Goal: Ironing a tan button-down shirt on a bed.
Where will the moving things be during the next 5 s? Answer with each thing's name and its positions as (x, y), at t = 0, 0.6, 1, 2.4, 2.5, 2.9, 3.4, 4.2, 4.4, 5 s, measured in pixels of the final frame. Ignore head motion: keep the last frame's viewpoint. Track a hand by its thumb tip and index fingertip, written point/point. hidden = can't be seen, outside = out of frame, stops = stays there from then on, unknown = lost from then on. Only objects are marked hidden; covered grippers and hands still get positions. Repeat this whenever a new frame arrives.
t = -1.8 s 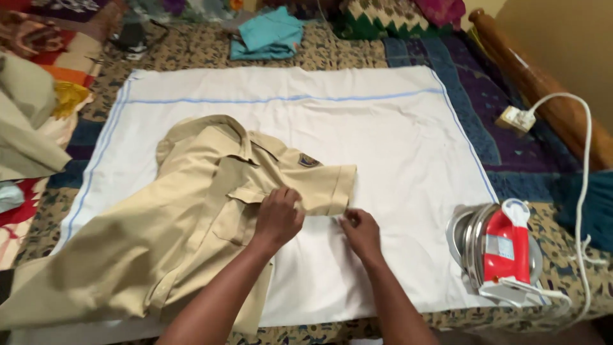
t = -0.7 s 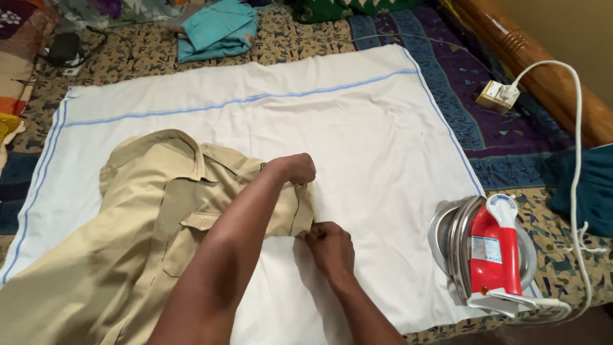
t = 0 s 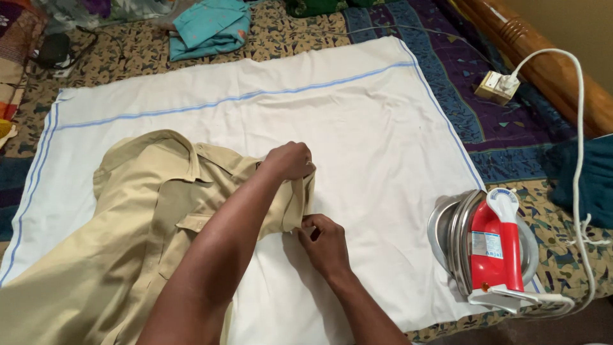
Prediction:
tan button-down shirt: (144, 241) (136, 241) (139, 246) (155, 251) (154, 246) (153, 243) (151, 242) (156, 235) (156, 236) (154, 242)
left hand: (309, 169)/(307, 167) (316, 164)/(313, 158) (271, 211)/(267, 206) (246, 182)/(259, 169) (242, 167)/(259, 152) (259, 167)/(261, 163) (260, 161)/(258, 161) (272, 155)/(267, 151) (270, 151)/(268, 150) (280, 197)/(275, 170)
right hand: (298, 231)/(305, 228) (310, 229)/(311, 228) (299, 219)/(314, 219) (323, 186)/(332, 185) (326, 182)/(332, 186) (330, 181)/(336, 186) (327, 182)/(335, 185) (327, 179)/(343, 174) (305, 178)/(309, 174) (270, 218)/(288, 175)

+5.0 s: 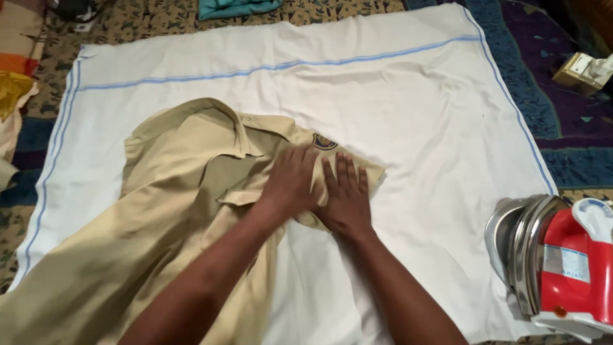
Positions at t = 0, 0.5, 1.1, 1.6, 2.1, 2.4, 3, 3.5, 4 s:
tan button-down shirt: (184, 218) (178, 231) (174, 231) (176, 228) (176, 227) (175, 229) (182, 223) stops
left hand: (318, 180)/(316, 151) (271, 216)/(286, 193) (287, 214)/(289, 203) (287, 211)/(303, 201) (309, 220)/(300, 211) (309, 230)/(300, 206) (315, 174)/(307, 147) (319, 164)/(304, 136) (326, 182)/(332, 156)
right hand: (304, 202)/(327, 157) (303, 205)/(326, 161) (301, 205)/(324, 161) (303, 202)/(323, 160) (306, 204)/(324, 161) (309, 220)/(316, 177) (307, 221)/(319, 174) (306, 220)/(328, 170) (306, 223)/(335, 168)

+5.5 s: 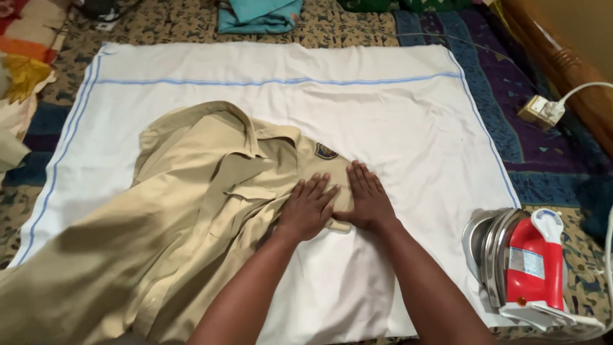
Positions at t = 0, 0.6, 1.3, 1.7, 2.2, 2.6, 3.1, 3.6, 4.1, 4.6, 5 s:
tan button-down shirt: (190, 216) (198, 219) (187, 218) (187, 213) (192, 207) (197, 203) (196, 200) (197, 202) stops
left hand: (332, 207)/(338, 186) (326, 235)/(304, 203) (336, 221)/(341, 196) (334, 218)/(338, 202) (335, 160)/(343, 148) (338, 154)/(339, 154) (344, 152)/(333, 147) (346, 173)/(344, 174) (343, 201)/(349, 179) (327, 174)/(315, 150) (325, 166)/(313, 139)
right hand: (333, 213)/(351, 166) (332, 239)/(359, 198) (363, 195)/(368, 196) (335, 201)/(346, 177) (334, 208)/(350, 172) (338, 206)/(357, 172) (334, 210)/(364, 177) (333, 213)/(368, 181) (353, 203)/(376, 180) (332, 199)/(356, 174) (332, 198)/(357, 172)

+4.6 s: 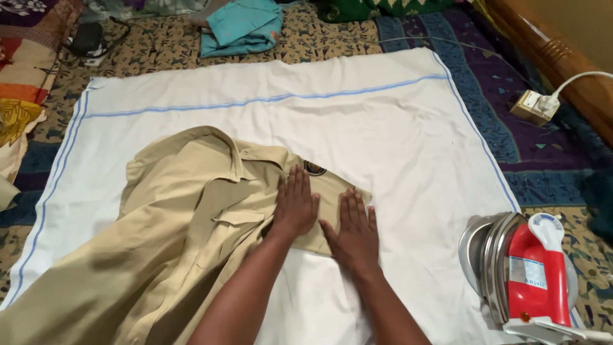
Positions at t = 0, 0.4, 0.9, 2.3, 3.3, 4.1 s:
red and white electric iron: (531, 274) (531, 274) (531, 274) (469, 261) (351, 211) (361, 223)
left hand: (317, 194)/(303, 170) (315, 185)/(300, 158) (297, 242)/(286, 213) (300, 259)/(281, 229) stops
right hand: (322, 221)/(346, 193) (323, 220)/(347, 191) (324, 226)/(347, 195) (470, 221)/(473, 240) (344, 179)/(364, 188) (353, 193)/(374, 201)

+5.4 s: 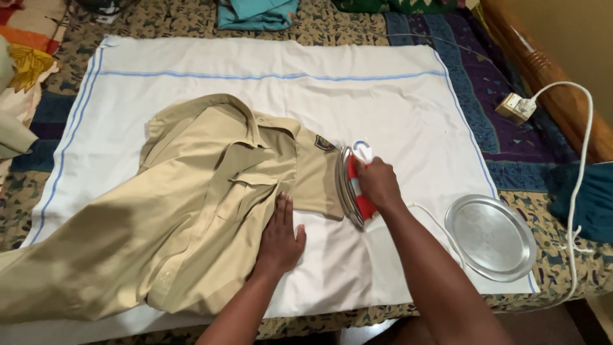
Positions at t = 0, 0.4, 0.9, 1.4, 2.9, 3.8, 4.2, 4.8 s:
red and white electric iron: (359, 187) (366, 198) (369, 196) (365, 186) (367, 205) (348, 198) (343, 191) (338, 198)
right hand: (356, 159)/(370, 171) (366, 172)/(379, 185) (366, 168)/(381, 179) (364, 157)/(379, 169) (370, 174)/(374, 196) (345, 172)/(353, 184) (340, 162)/(345, 172) (335, 169)/(347, 181)

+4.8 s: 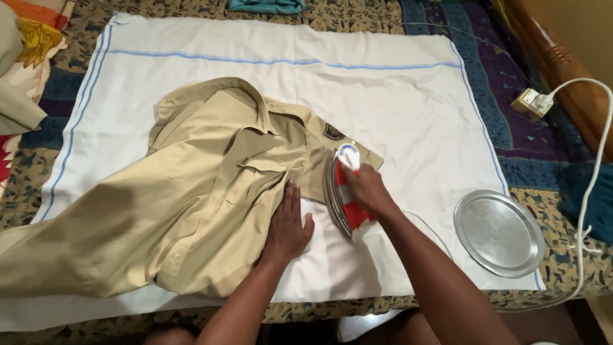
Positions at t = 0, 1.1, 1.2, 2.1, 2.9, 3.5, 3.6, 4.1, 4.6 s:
red and white electric iron: (348, 193) (334, 182) (335, 196) (323, 180) (316, 203) (308, 195) (308, 187) (340, 196) (339, 187)
left hand: (309, 215)/(294, 185) (310, 218)/(294, 188) (309, 219)/(293, 188) (277, 194)/(278, 189) (277, 196)/(278, 190) (278, 193)/(280, 186) stops
right hand: (345, 162)/(356, 176) (329, 155)/(342, 167) (329, 168)/(343, 179) (319, 153)/(331, 165) (312, 174)/(320, 195) (305, 166)/(308, 185) (305, 158)/(312, 175) (331, 171)/(346, 180) (334, 164)/(349, 170)

